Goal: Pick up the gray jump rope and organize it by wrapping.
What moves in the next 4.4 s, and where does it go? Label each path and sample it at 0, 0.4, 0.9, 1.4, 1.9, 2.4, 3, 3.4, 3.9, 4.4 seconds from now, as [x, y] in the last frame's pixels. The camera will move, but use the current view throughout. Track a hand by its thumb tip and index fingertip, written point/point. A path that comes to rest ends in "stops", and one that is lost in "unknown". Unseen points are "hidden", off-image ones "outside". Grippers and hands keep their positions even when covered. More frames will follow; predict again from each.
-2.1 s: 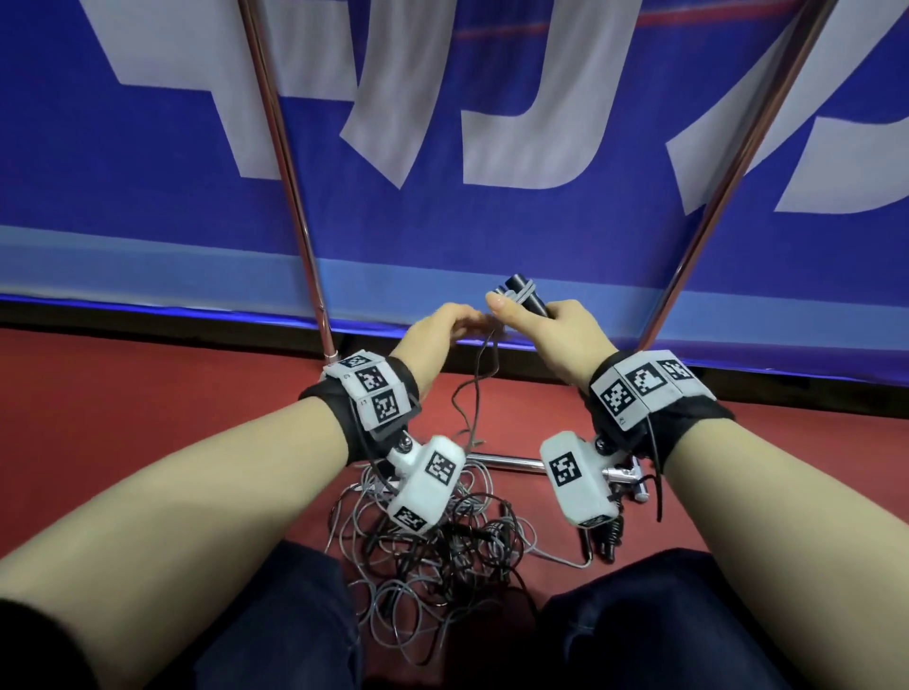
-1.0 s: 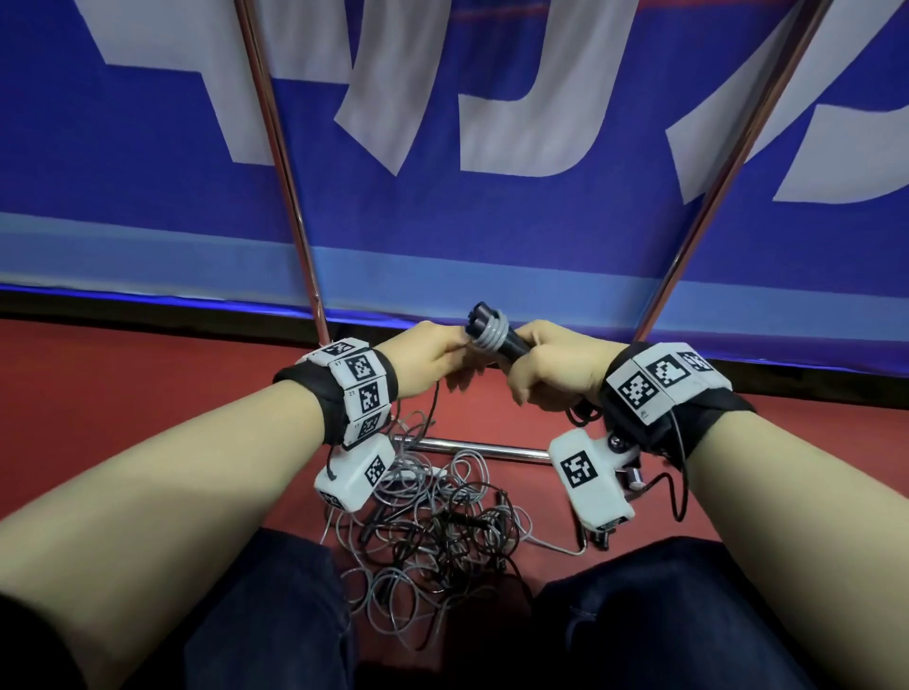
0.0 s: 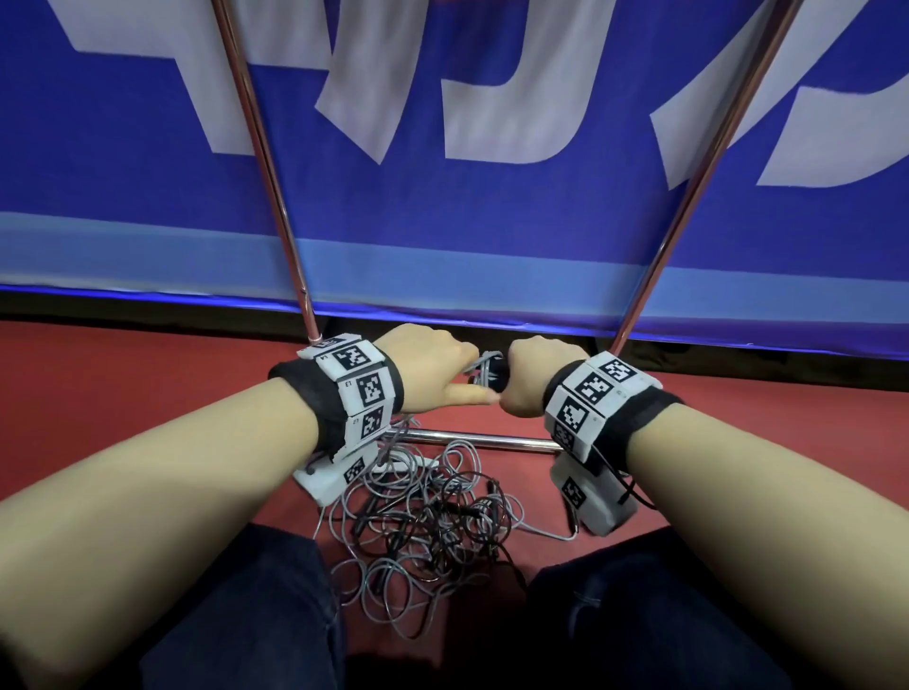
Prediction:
gray jump rope with black handles: [493, 371] [502, 342] [498, 330] [521, 288] [500, 268] [518, 284] [494, 289] [492, 281] [479, 295] [482, 279]
left hand: [492, 381]/[453, 370] [483, 365]/[474, 360] [453, 338]/[456, 328] [493, 362]/[495, 362] [424, 298]/[414, 306] [471, 320]/[466, 314] [483, 305]/[473, 323] [495, 275]/[496, 283] [476, 273]/[467, 297] [482, 259]/[459, 297]
right hand: [501, 391]/[519, 386] [508, 368]/[519, 374] [471, 320]/[497, 351] [480, 267]/[515, 319] [454, 254]/[505, 300] [476, 284]/[525, 321] [460, 282]/[487, 329] [482, 336]/[506, 328] [450, 328]/[472, 338] [474, 317]/[487, 324]

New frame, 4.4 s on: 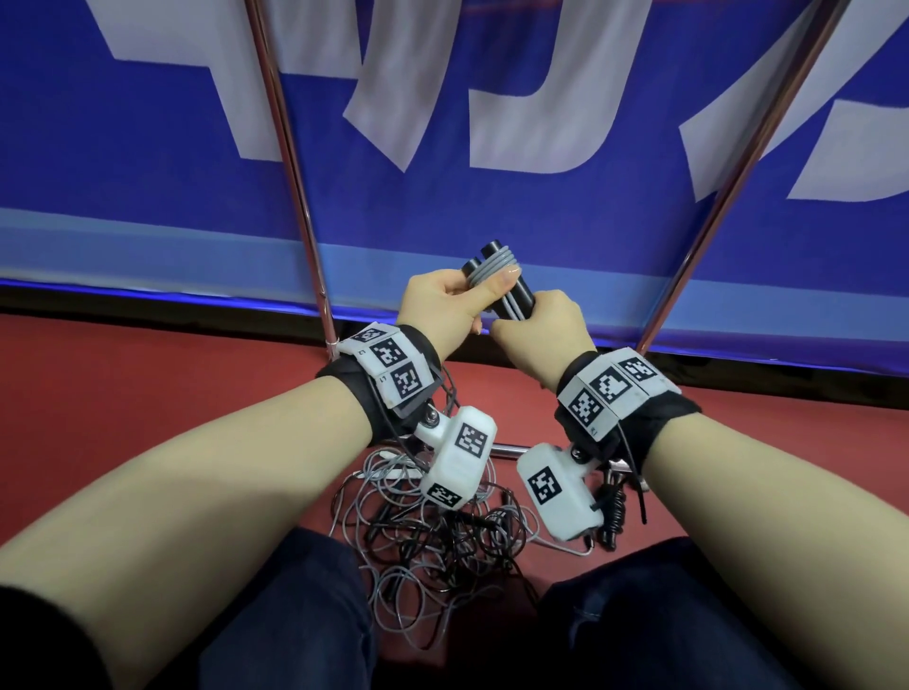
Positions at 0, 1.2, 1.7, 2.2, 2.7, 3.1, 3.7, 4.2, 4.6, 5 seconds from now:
gray jump rope with black handles: [508, 290] [480, 437] [502, 490] [511, 493] [509, 441] [515, 339] [511, 314] [514, 294] [518, 279] [510, 266]
left hand: [510, 270]/[485, 307] [480, 408]/[485, 413] [459, 418]/[484, 421] [507, 449]/[475, 442] [503, 416]/[479, 409] [472, 368]/[480, 351] [464, 328]/[475, 321] [491, 273]/[498, 323] [520, 265]/[518, 262] [510, 260]/[518, 278]
right hand: [499, 328]/[513, 335] [522, 481]/[525, 456] [564, 517]/[555, 501] [567, 502]/[562, 496] [534, 447]/[541, 447] [503, 394]/[520, 382] [515, 279]/[516, 344] [526, 253]/[505, 334] [518, 252]/[516, 328] [495, 244]/[501, 318]

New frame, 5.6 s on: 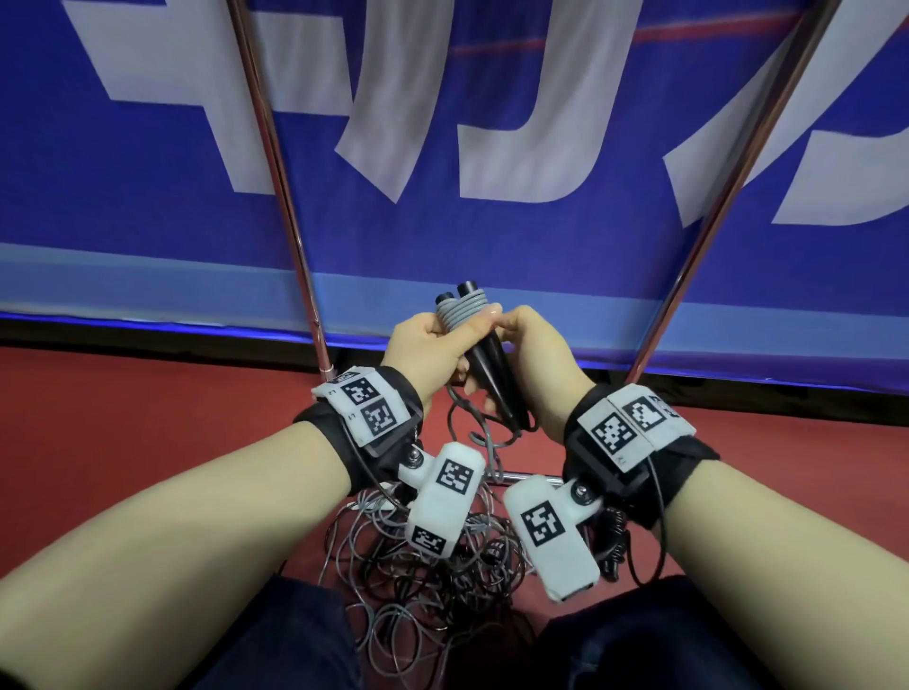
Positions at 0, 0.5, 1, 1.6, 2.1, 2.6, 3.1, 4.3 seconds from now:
gray jump rope with black handles: [477, 336] [470, 318] [475, 319] [493, 320] [513, 308] [507, 310] [497, 302] [474, 298]
left hand: [502, 304]/[472, 332] [492, 311]/[469, 342] [492, 302]/[479, 323] [493, 355]/[498, 366] [488, 304]/[504, 354] [504, 304]/[497, 331] [496, 314]/[519, 318] [492, 294]/[468, 319]
right hand: [497, 316]/[468, 352] [515, 317]/[510, 317] [492, 269]/[468, 351] [509, 290]/[506, 361] [529, 271]/[522, 346] [526, 277]/[513, 352] [463, 351]/[489, 358] [490, 282]/[483, 358]

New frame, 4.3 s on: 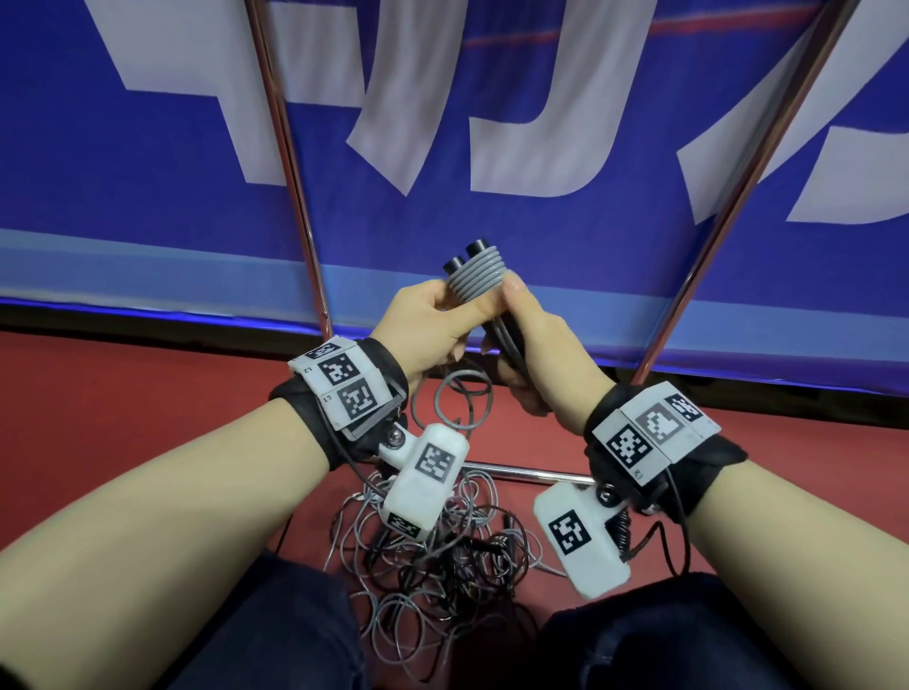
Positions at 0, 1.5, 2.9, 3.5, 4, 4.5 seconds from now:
gray jump rope with black handles: [484, 289] [512, 284] [489, 303] [505, 301] [522, 286] [509, 296]
left hand: [503, 286]/[478, 310] [519, 288]/[505, 267] [512, 283]/[485, 307] [502, 299]/[504, 288] [512, 301]/[512, 259] [515, 306]/[511, 269]
right hand: [501, 273]/[492, 349] [527, 251]/[502, 328] [515, 266]/[484, 352] [526, 283]/[491, 333] [540, 275]/[515, 326] [511, 283]/[520, 354]

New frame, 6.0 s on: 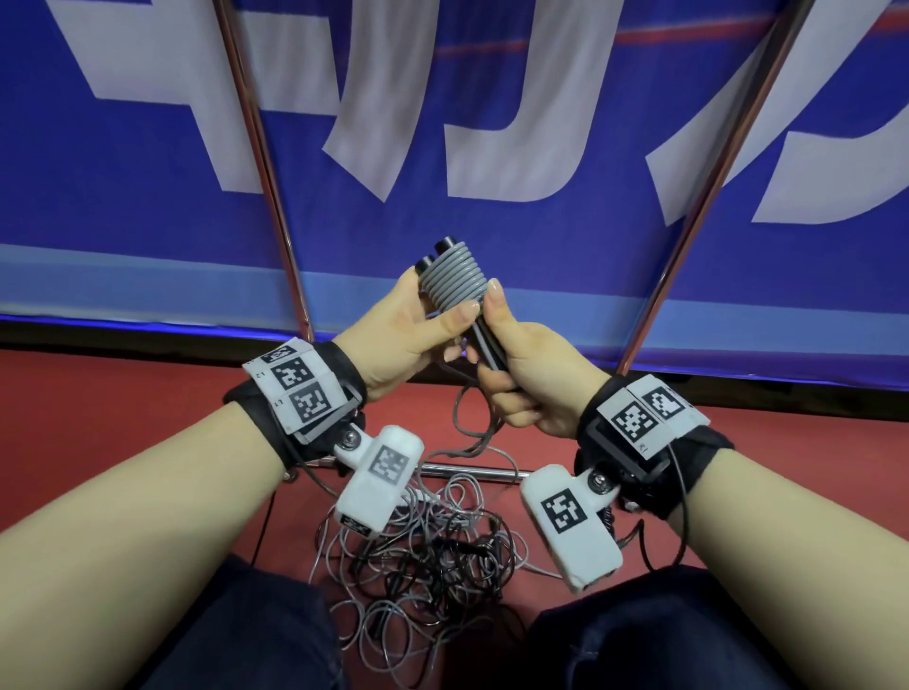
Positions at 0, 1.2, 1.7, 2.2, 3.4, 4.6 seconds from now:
gray jump rope with black handles: [462, 294] [480, 289] [465, 294] [494, 294] [476, 286] [480, 297]
left hand: [479, 307]/[470, 286] [478, 301]/[503, 275] [480, 293]/[464, 316] [480, 314]/[464, 310] [493, 294]/[470, 295] [498, 336]/[496, 299]

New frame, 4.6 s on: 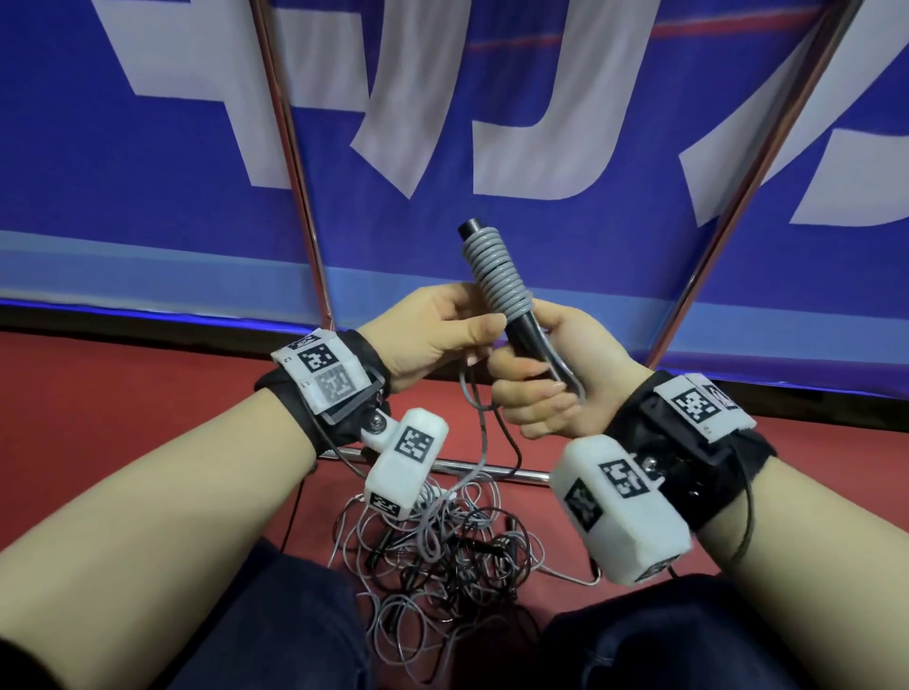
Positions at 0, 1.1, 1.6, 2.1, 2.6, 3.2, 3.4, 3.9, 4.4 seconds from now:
gray jump rope with black handles: [508, 296] [506, 297] [524, 282] [509, 286] [503, 293] [505, 290] [519, 281] [531, 290] [523, 290]
left hand: [526, 336]/[523, 299] [514, 335]/[514, 377] [511, 323]/[520, 336] [518, 311]/[532, 276] [521, 315]/[508, 296] [533, 297]/[509, 304] [530, 292]/[515, 310] [515, 323]/[512, 361] [520, 321]/[521, 306]
right hand: [494, 300]/[523, 367] [530, 280]/[515, 337] [556, 262]/[527, 316] [511, 273]/[540, 347] [529, 275]/[495, 345] [530, 282]/[510, 331] [545, 280]/[529, 326] [557, 288]/[540, 324] [541, 280]/[539, 339]

